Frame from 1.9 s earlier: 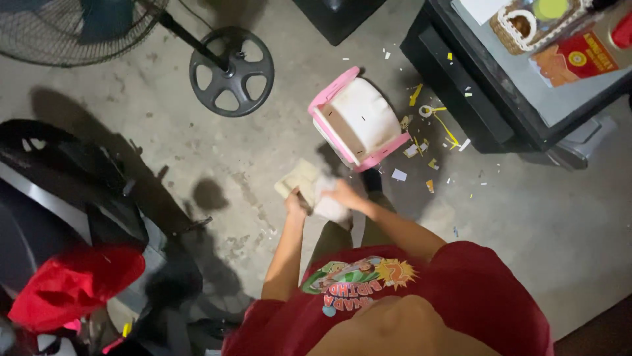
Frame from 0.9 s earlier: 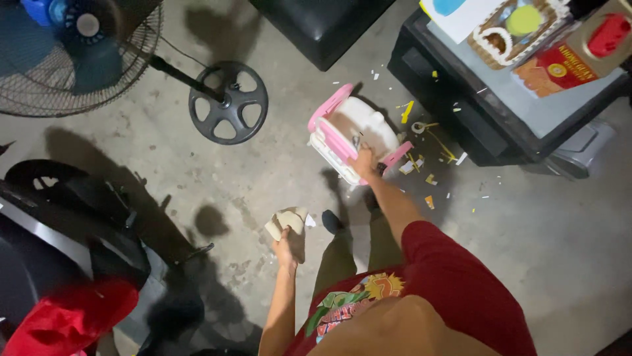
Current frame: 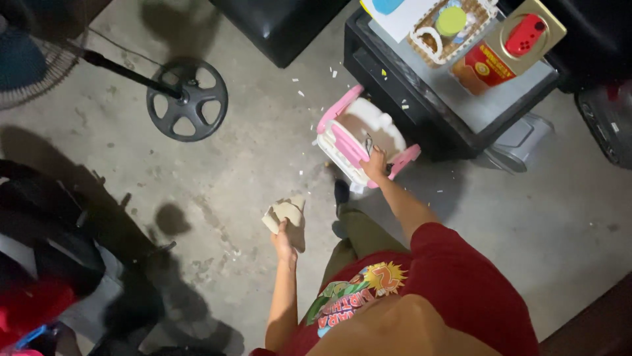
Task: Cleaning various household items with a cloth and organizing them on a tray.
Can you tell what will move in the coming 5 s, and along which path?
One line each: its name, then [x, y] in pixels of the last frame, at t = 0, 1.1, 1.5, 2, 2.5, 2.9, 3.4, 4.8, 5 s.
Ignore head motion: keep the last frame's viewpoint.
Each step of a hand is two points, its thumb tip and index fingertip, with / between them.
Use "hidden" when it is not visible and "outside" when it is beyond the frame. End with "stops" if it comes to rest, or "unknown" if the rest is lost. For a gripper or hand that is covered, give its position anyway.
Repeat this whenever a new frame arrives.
pink and white child's chair: [365, 140] [329, 151] [322, 147] [318, 146] [314, 146] [316, 147] [320, 147] stops
plain beige cloth: [284, 214] [329, 233] [341, 218] [340, 207] [335, 202] [333, 204] [338, 212] [327, 197] [331, 200]
white cloth with black checkered trim: [369, 146] [347, 182] [322, 144] [276, 140] [282, 157] [280, 156] [279, 154] [295, 148] [314, 166]
left hand: [284, 219]/[282, 211] [330, 233]/[327, 229] [327, 202]/[305, 193] [320, 183]/[312, 185] [315, 188]/[309, 187] [314, 195]/[307, 185] [319, 201]/[311, 187] [307, 176]/[300, 174] [310, 177]/[301, 176]
right hand: [359, 160]/[370, 150] [342, 179]/[347, 175] [330, 163]/[324, 156] [278, 153]/[273, 143] [295, 173]/[278, 162] [291, 175]/[276, 161] [287, 169]/[272, 153] [293, 149]/[293, 143] [312, 166]/[310, 167]

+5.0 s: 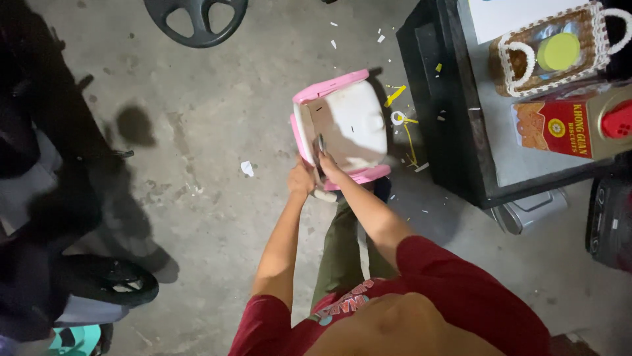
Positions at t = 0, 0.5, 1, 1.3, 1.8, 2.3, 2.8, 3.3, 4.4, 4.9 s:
plain beige cloth: [323, 193] [317, 192] [297, 190] [333, 186] [295, 152] [300, 142] [309, 150] stops
white cloth with black checkered trim: [320, 148] [314, 153] [372, 199] [392, 204] [392, 203] [399, 192] [397, 187] [417, 166] [428, 119] [362, 125]
left hand: [312, 164]/[302, 158] [307, 164]/[299, 158] [307, 183]/[288, 178] [321, 182]/[310, 178] [300, 163]/[282, 166] [312, 169]/[297, 148] [379, 188]/[371, 180] [406, 175]/[397, 166] [392, 134]/[381, 118] [373, 145]/[359, 134]
right hand: [318, 148]/[315, 146] [308, 156]/[308, 141] [379, 193]/[389, 171] [402, 197]/[400, 180] [398, 195]/[407, 180] [398, 195]/[407, 179] [400, 191]/[398, 180] [420, 171]/[423, 157] [424, 114]/[437, 109] [374, 139]/[363, 127]

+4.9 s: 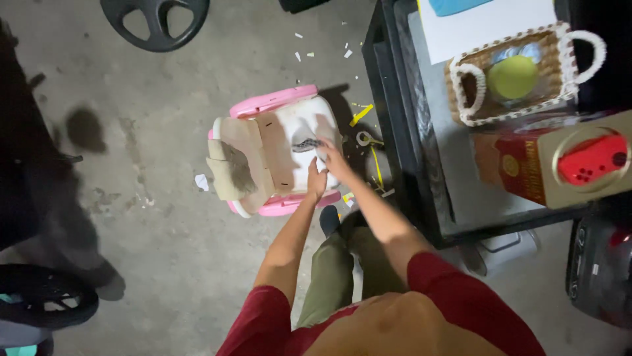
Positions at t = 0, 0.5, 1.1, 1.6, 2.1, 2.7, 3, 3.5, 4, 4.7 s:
white cloth with black checkered trim: [316, 140] [336, 213] outside outside outside outside outside outside outside outside
left hand: [328, 165]/[315, 151] [336, 202]/[341, 200] outside outside outside outside outside outside outside outside
right hand: [329, 157]/[316, 143] [344, 242]/[337, 240] outside outside outside outside outside outside outside outside

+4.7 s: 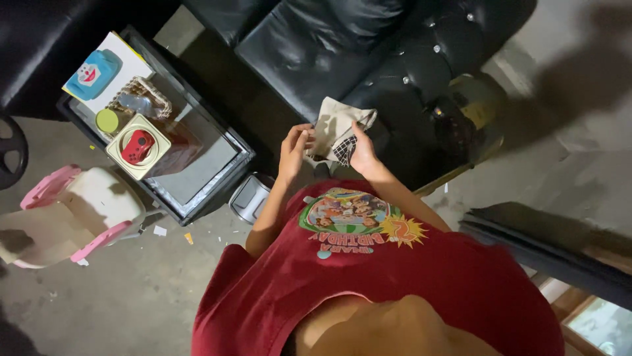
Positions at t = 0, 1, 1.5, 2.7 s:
white cloth with black checkered trim: [341, 131] [357, 125] [394, 109] [403, 114]
right hand: [353, 121]/[343, 120] [376, 118]/[362, 114] [420, 103]/[405, 96] [430, 111]/[416, 101]

